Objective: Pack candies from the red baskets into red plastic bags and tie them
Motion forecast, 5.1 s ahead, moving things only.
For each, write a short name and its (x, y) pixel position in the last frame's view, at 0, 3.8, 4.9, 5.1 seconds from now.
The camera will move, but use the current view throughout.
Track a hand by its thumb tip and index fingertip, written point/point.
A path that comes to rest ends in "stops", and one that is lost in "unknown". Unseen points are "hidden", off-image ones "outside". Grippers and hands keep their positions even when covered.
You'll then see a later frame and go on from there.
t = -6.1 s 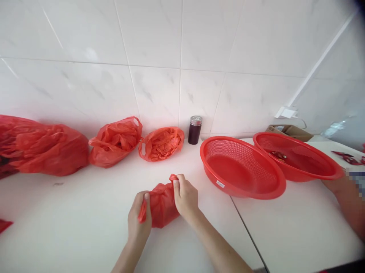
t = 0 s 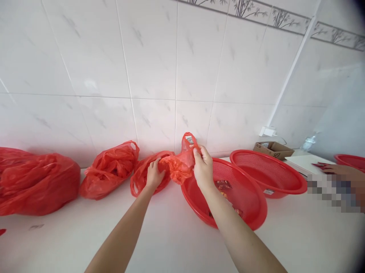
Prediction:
red plastic bag of candies: (181, 162) hidden outside outside
open red bag holding spare bags: (151, 174) (165, 177) stops
small wrapped candies: hidden hidden (208, 191) (201, 196)
right hand: (197, 149)/(190, 146) (203, 229)/(202, 225) (215, 194)/(208, 192) (209, 200)/(203, 197)

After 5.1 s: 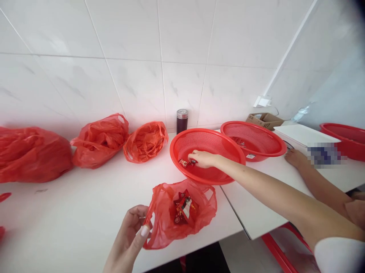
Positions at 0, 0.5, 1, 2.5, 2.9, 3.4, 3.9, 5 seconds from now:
red plastic bag of candies: (182, 212) (184, 210) (181, 211) (166, 214) (153, 227) (155, 217) (154, 222) (137, 230)
left hand: (146, 220)/(150, 215) (156, 224)/(155, 220) (142, 219)/(144, 221) (169, 207)/(170, 210) unknown
right hand: (195, 165)/(190, 163) (186, 166)/(183, 164) (186, 161)/(186, 158) (195, 197)/(193, 185) (185, 144)/(188, 136) (168, 150)/(178, 146) (157, 171)/(155, 163) (160, 169)/(161, 179)

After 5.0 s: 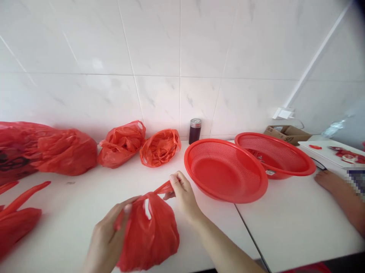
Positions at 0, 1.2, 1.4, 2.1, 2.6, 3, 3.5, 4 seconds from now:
red plastic bag of candies: (148, 231) (151, 206) (148, 210) (156, 208) (77, 220) (11, 247) (9, 248) (12, 246)
left hand: (129, 209)/(136, 202) (128, 203)/(131, 208) (116, 221)/(116, 236) (149, 203)/(150, 194) (82, 206)/(83, 205) outside/(5, 230) (21, 230)/outside (19, 227)/(5, 225)
right hand: (173, 174)/(174, 185) (172, 177)/(171, 178) (176, 173)/(174, 175) (164, 192)/(165, 175) (171, 179)/(171, 177) (170, 180)/(170, 179) (170, 181)/(170, 180) (166, 184)/(167, 183)

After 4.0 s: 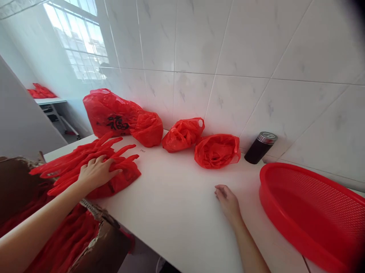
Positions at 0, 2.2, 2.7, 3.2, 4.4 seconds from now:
red plastic bag of candies: (117, 176) (137, 174) stops
red plastic bag of candies: hidden (351, 177) (268, 214) (240, 201) hidden
open red bag holding spare bags: (217, 152) hidden (223, 144) stops

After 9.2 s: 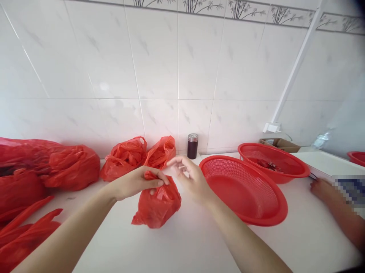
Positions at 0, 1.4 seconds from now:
left hand: (165, 183)/(167, 188) (141, 195)/(143, 199)
right hand: (169, 172)/(165, 169) (171, 183)/(173, 186)

